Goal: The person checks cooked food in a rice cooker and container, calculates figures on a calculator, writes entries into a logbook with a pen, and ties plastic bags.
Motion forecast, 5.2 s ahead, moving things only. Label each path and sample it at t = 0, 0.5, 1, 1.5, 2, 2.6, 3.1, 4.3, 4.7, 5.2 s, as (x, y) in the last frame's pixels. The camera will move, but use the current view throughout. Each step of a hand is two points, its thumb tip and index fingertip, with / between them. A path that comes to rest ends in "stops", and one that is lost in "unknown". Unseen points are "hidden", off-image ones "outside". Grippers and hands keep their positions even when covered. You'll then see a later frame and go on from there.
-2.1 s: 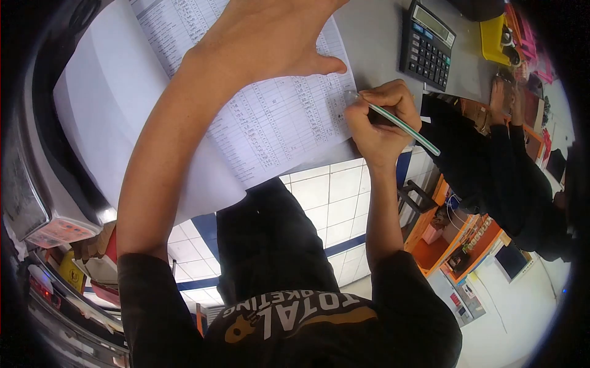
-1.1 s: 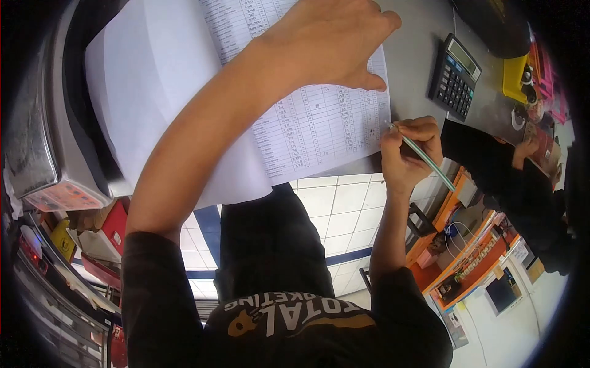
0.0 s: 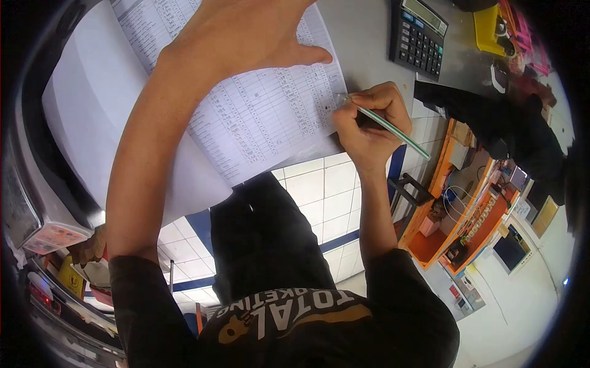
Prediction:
right hand: (346, 104)/(356, 104) (345, 103)/(360, 104) (343, 102)/(360, 103) (347, 107)/(362, 107) (343, 108)/(358, 106) (346, 108)/(360, 109) (347, 107)/(361, 107) (344, 110)/(359, 111) stops

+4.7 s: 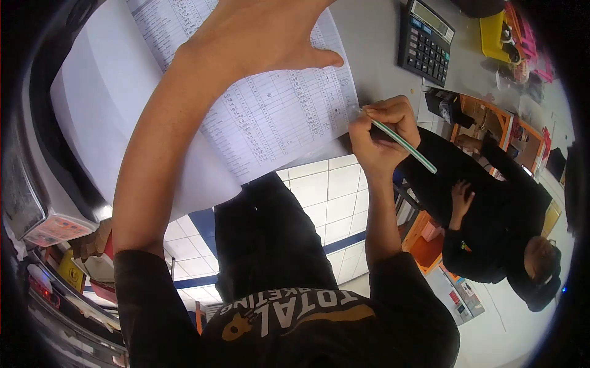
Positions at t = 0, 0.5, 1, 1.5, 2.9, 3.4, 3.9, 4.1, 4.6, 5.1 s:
green and white striped pen: (398, 140) (397, 138) (397, 136) (399, 142) (393, 139) (390, 140) (434, 145) (422, 139) (418, 91) (421, 100)
right hand: (361, 115)/(371, 118) (356, 114)/(369, 115) (356, 113)/(369, 113) (360, 117)/(371, 120) (351, 122)/(361, 122) (345, 119)/(361, 121) (419, 108)/(417, 97) (436, 100)/(425, 84) (434, 71)/(430, 42) (440, 82)/(432, 52)

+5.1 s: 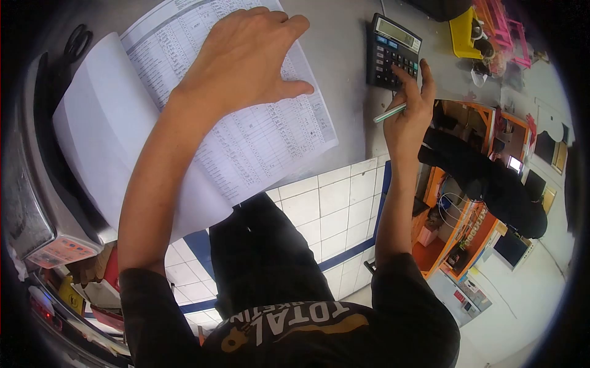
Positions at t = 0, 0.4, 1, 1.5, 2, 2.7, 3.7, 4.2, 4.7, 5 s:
green and white striped pen: (390, 113) (379, 127) (388, 123) (390, 122) (391, 113) (388, 128) (398, 124) (392, 121) (392, 132) (402, 129)
right hand: (407, 92)/(396, 66) (392, 102)/(381, 79) (401, 100)/(394, 76) (403, 101)/(399, 76) (408, 94)/(400, 65) (403, 104)/(393, 79) (410, 107)/(409, 82) (411, 101)/(400, 72) (408, 109)/(402, 84) (416, 114)/(419, 90)

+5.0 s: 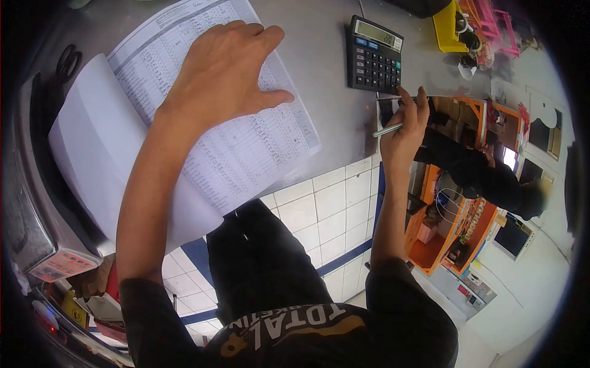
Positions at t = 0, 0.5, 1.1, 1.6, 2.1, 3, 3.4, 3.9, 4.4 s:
green and white striped pen: (388, 130) (390, 154) (356, 159) stops
left hand: (278, 85)/(270, 49) (278, 86)/(270, 49) (285, 103)/(272, 46) stops
right hand: (401, 113)/(403, 89) (406, 135)/(378, 125) (314, 147)/(325, 145) stops

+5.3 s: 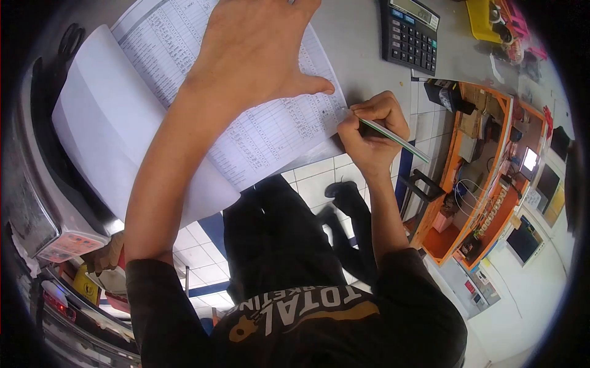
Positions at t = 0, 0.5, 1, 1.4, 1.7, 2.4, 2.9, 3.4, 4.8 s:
green and white striped pen: (390, 135) (389, 134) (393, 134) (347, 143) hidden hidden hidden hidden hidden
paper logbook: (183, 117) (183, 117) (183, 117) (183, 99) (180, 93) (223, 101) (214, 99) (280, 107) (438, 162)
left hand: (312, 69)/(297, 8) (312, 68)/(297, 7) (313, 68)/(299, 6) (317, 47)/(300, 3) (301, 70)/(286, 45) (183, 223)/(195, 207) (188, 238)/(187, 216) (256, 255)/(244, 235) (414, 187)/(400, 161)
right hand: (345, 116)/(359, 118) (348, 113)/(361, 114) (347, 115)/(361, 115) (339, 118)/(358, 93) (320, 115)/(339, 101) (369, 159)/(375, 150) (241, 141)/(255, 135) (249, 151)/(255, 133) (455, 219)/(463, 199)

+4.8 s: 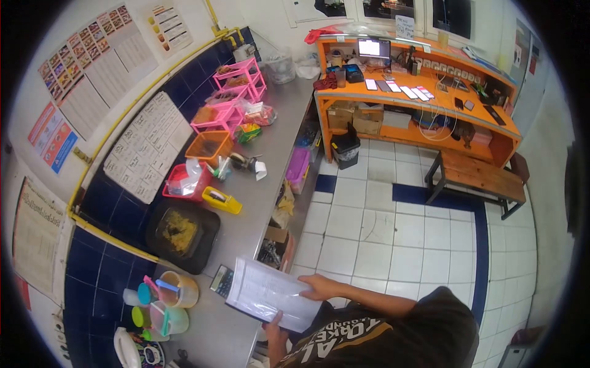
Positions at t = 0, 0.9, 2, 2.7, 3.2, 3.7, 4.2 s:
paper logbook: (274, 294) (341, 137) (295, 99) (290, 97) stops
left hand: (280, 313)/(278, 308) (333, 148)/(336, 153) (293, 102)/(287, 106) (299, 69)/(294, 72) (299, 74)/(300, 76) (295, 74)/(296, 75) (295, 72)/(296, 72)
right hand: (302, 295)/(296, 283) (352, 138)/(353, 137) (305, 67)/(305, 67) (301, 78)/(302, 77) (304, 71)/(305, 69) stops

